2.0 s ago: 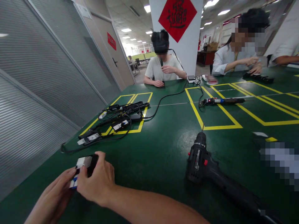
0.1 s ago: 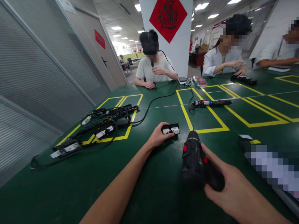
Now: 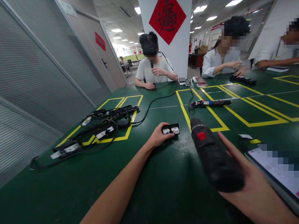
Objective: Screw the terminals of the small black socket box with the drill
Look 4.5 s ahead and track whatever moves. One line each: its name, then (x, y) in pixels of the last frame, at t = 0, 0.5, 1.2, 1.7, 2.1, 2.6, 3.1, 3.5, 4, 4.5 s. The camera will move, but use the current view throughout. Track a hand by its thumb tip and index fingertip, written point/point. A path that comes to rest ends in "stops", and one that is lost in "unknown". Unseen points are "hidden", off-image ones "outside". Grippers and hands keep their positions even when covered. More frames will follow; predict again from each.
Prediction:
small black socket box with white terminals: (171, 129) (171, 131) (174, 136) (174, 136) (174, 136) (175, 131) stops
black cordless drill with red buttons: (216, 159) (234, 165) (244, 176) (152, 162) (118, 141) (132, 153) (133, 166) (133, 166) (126, 166) (120, 157)
left hand: (163, 134)/(160, 125) (164, 134)/(161, 126) (155, 127)/(153, 120) (151, 183)/(161, 169) (118, 154)/(127, 138) (129, 171)/(142, 159) (129, 178)/(140, 174) (129, 178)/(140, 174) (124, 186)/(136, 168) (112, 172)/(132, 163)
right hand: (202, 173)/(202, 138) (213, 166)/(199, 167) (210, 178)/(203, 172) (151, 218)/(153, 160) (169, 135)/(167, 124) (170, 133)/(166, 128) stops

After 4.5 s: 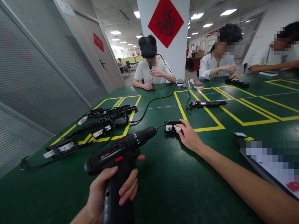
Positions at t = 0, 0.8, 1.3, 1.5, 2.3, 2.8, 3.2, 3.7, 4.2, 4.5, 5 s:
black cordless drill with red buttons: (119, 154) (131, 163) (132, 164) (131, 164) (133, 164) (134, 166) (134, 166) (134, 164) stops
left hand: (111, 167)/(131, 158) (127, 176)/(138, 169) (127, 176)/(138, 170) (128, 176)/(139, 170) (131, 177)/(141, 170) (131, 178)/(141, 172) (131, 178)/(142, 172) (132, 176)/(142, 171) (132, 176)/(143, 170) stops
right hand: (168, 130)/(165, 125) (168, 131)/(164, 126) (167, 133)/(164, 127) (167, 133)/(164, 127) (163, 131)/(165, 127) stops

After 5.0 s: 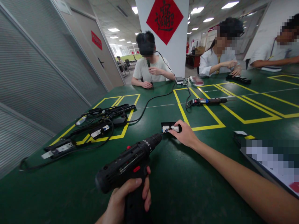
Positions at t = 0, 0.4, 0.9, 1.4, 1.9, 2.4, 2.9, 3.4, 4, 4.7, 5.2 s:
left hand: (130, 176)/(139, 173) (131, 177)/(140, 172) (133, 177)/(141, 171) (133, 176)/(142, 166) (134, 177)/(142, 173) stops

